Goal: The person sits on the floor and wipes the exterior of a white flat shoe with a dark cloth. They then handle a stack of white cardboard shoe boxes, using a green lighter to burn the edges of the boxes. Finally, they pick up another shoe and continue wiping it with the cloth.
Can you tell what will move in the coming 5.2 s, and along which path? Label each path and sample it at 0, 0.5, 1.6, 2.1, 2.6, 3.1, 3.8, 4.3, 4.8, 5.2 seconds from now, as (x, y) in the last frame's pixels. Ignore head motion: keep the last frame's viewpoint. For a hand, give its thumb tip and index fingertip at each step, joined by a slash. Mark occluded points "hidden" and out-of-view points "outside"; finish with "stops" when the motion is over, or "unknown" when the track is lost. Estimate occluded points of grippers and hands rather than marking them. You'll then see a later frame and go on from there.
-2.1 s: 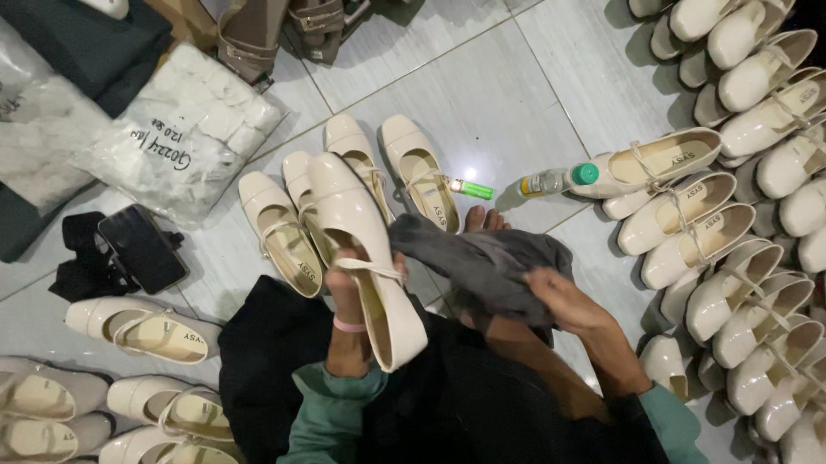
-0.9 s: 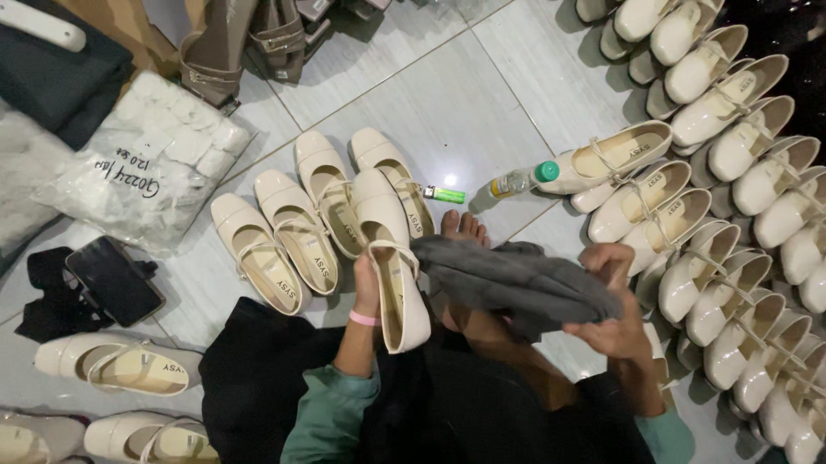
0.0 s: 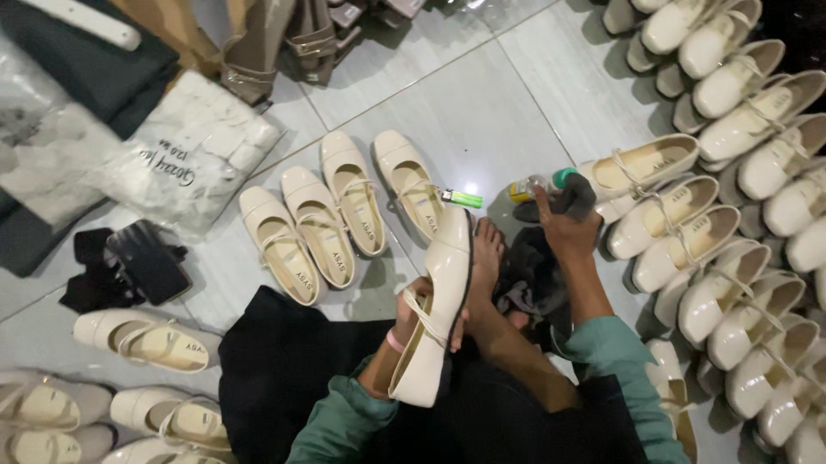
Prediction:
cream Mary Jane flat shoe: (435, 309) (429, 316) (428, 311) (431, 314) (429, 312) (428, 301) (427, 301) (414, 301) (417, 301) (412, 297)
dark gray cloth: (539, 264) (541, 253) (538, 253) (510, 271) (501, 284) (495, 283) (512, 264) (500, 277) stops
small plastic bottle with green cap: (541, 187) (576, 193) (540, 174) stops
left hand: (427, 280)/(465, 292) (414, 296)/(456, 275) (449, 251)/(469, 240) (448, 274)/(472, 247) (427, 279)/(445, 242) (427, 281)/(422, 226) (424, 277)/(420, 228) (415, 275)/(437, 218) (409, 275)/(449, 217) (389, 276)/(438, 210)
right hand: (539, 187)/(566, 180) (614, 190)/(597, 187) (561, 207)/(569, 200) (499, 295)/(502, 280) (489, 306)/(492, 292) (494, 312)/(497, 290) (501, 277)/(506, 262) (475, 292)/(474, 274) (478, 284)/(475, 271) (471, 282)/(467, 262)

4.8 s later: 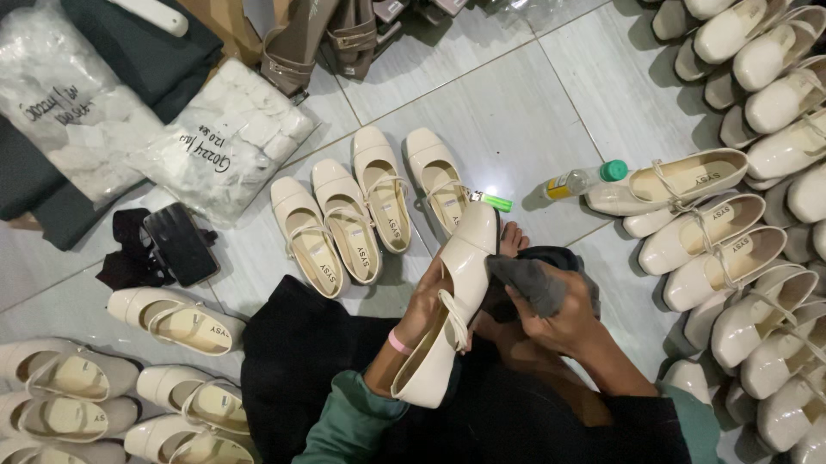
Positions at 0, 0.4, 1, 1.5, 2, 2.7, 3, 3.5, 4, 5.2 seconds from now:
cream Mary Jane flat shoe: (448, 305) (443, 301) (436, 295) (431, 295) (425, 276) (431, 267) (436, 262) (429, 260) (420, 265) (437, 270)
dark gray cloth: (537, 281) (533, 281) (525, 270) (519, 287) (510, 284) (503, 302) (501, 300) (485, 285) (500, 295) (497, 301)
left hand: (443, 280)/(485, 221) (423, 279)/(476, 214) (431, 245)/(473, 216) (412, 269)/(459, 214) (410, 239)/(445, 231) (422, 243)/(423, 220) (426, 241)/(427, 221) (421, 239)/(415, 213) (409, 236)/(414, 220) (421, 247)/(431, 230)
right hand: (508, 291)/(507, 277) (501, 288)/(499, 268) (496, 276)/(494, 260) (495, 311)/(494, 293) (481, 317)/(475, 300) (480, 354)/(489, 336) (483, 368)/(486, 345) (459, 326)/(476, 302) (468, 360)/(480, 330) (453, 399)/(475, 342)

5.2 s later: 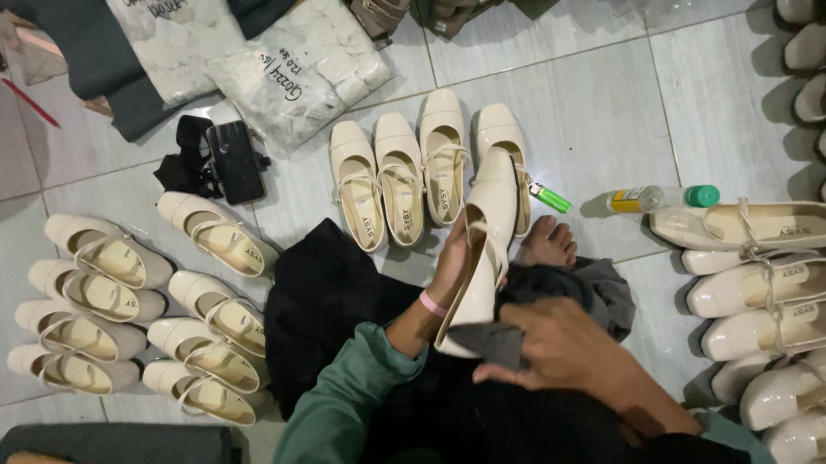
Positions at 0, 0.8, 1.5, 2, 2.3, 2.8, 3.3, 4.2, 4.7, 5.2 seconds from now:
cream Mary Jane flat shoe: (484, 251) (519, 263) (512, 239) (510, 232) (514, 238) (516, 263) (506, 256) (498, 268) (504, 275) (533, 259)
dark gray cloth: (549, 296) (565, 265) (561, 279) (556, 268) (565, 273) (567, 277) (570, 281) (564, 285) (575, 292) (581, 290)
left hand: (476, 225)/(487, 210) (499, 259)/(522, 248) (447, 257)/(500, 222) (451, 272)/(499, 224) (457, 277)/(502, 229) (494, 262)/(512, 244) (517, 293)/(530, 275) (532, 361)/(534, 324) (535, 358)/(536, 322) (512, 284)/(536, 238)
right hand: (481, 379)/(513, 331) (531, 280)/(549, 256) (510, 299)/(540, 295) (508, 283)/(544, 282) (515, 289)/(547, 283) (537, 303)/(545, 294) (533, 303)/(548, 292) (535, 328)/(569, 325) (556, 344)/(577, 333) (537, 313)/(552, 293)

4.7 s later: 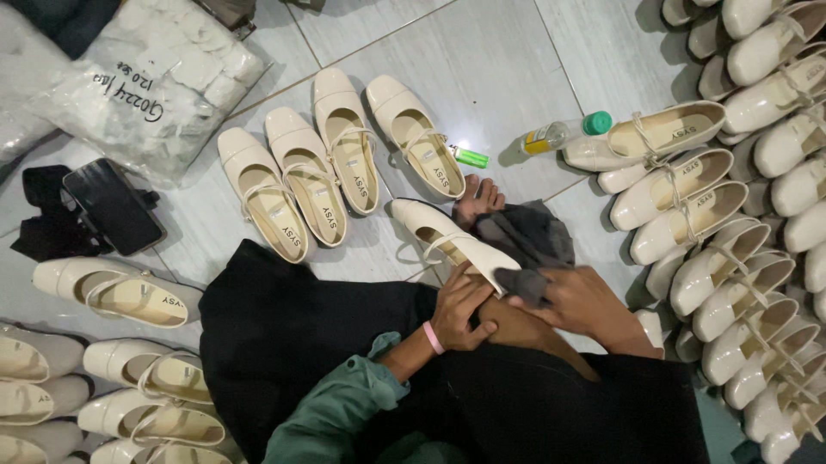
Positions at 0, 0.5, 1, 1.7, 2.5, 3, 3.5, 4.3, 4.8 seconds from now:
cream Mary Jane flat shoe: (454, 245) (476, 233) (405, 208) (391, 211) (400, 212) (394, 217) (390, 224) (397, 231) (428, 286)
dark gray cloth: (527, 247) (532, 243) (516, 234) (513, 240) (512, 241) (512, 238) (511, 241) (514, 237) (543, 229)
small plastic bottle with green cap: (564, 133) (564, 133) (564, 133) (564, 133) (564, 133) (564, 133) (564, 133) (564, 133) (576, 150)
left hand: (498, 323)/(495, 285) (457, 268)/(477, 205) (309, 231)/(367, 180) (302, 226)/(355, 185) (335, 217)/(374, 190) (326, 226)/(369, 199) (324, 219)/(368, 191) (355, 205)/(369, 187) (365, 213)/(394, 200)
right hand: (516, 304)/(535, 288) (494, 274)/(505, 252) (469, 264)/(472, 245) (453, 271)/(462, 251) (449, 266)/(457, 246) (453, 272)/(459, 253) (449, 269)/(455, 254) (501, 208)/(512, 199) (581, 149)/(619, 138)

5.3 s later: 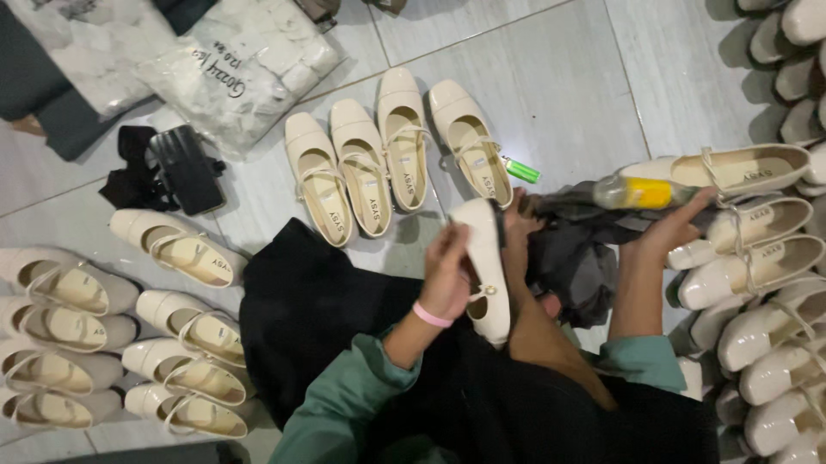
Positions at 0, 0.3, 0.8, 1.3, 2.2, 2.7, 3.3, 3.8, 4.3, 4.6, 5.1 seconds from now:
cream Mary Jane flat shoe: (483, 271) (503, 272) (501, 265) (502, 250) (496, 248) (401, 262) (405, 259) (214, 229) (144, 250) (141, 224) (165, 265)
dark gray cloth: (577, 251) (580, 235) (587, 249) (570, 258) (571, 252) (575, 220) (572, 237) (581, 242) (573, 227) (561, 226) (581, 216)
small plastic bottle with green cap: (635, 195) (667, 180) (626, 170) (595, 167) (595, 167) (614, 123) (631, 169) (641, 207) (627, 182) (614, 171) (654, 154)
left hand: (467, 232)/(475, 224) (517, 279)/(514, 238) (497, 264)/(502, 232) (500, 258)/(499, 220) (490, 251)/(486, 208) (399, 288)/(394, 251) (442, 342)/(456, 336) (274, 303)/(281, 287) (213, 273)/(213, 262) (213, 255)/(214, 243) (229, 304)/(227, 287)
right hand: (710, 191)/(683, 187) (707, 193)/(680, 178) (640, 185)/(660, 183) (525, 291)/(528, 269) (561, 252)/(587, 259) (595, 147)/(619, 154) (630, 166)/(684, 163) (657, 187)/(672, 192) (637, 172)/(653, 173) (622, 160)/(644, 166) (699, 150)/(713, 161)

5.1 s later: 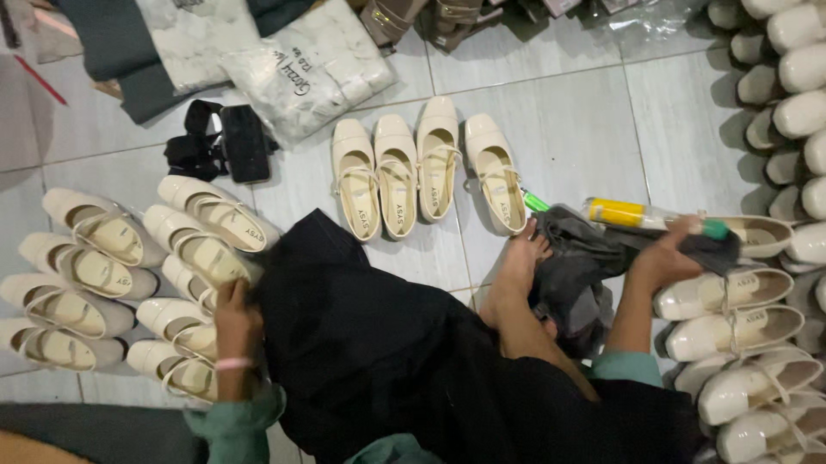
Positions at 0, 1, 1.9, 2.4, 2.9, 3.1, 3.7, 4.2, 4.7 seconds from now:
cream Mary Jane flat shoe: (201, 250) (212, 248) (221, 256) stops
dark gray cloth: (583, 264) (597, 266) (567, 274) (568, 260) (565, 259) (567, 257) (569, 260) (561, 260) (564, 270)
small plastic bottle with green cap: (652, 218) (651, 201) (627, 196) stops
cream Mary Jane flat shoe: (496, 173) (496, 173) (492, 208) (475, 233) (479, 235) stops
left hand: (247, 300)/(249, 282) (253, 293)/(254, 274) (495, 269)/(505, 231) (477, 290)/(483, 267) (479, 290)/(482, 268) (477, 290)/(482, 268) (483, 287)/(485, 268) (486, 290)/(474, 260) (494, 303)/(472, 242)
right hand: (689, 219)/(698, 231) (664, 194)/(686, 199) (565, 243)/(569, 232) (493, 261)/(506, 256) (498, 265)/(511, 259) (494, 261)/(509, 255) (490, 265)/(508, 257) (519, 249)/(528, 248) (503, 283)/(514, 282)

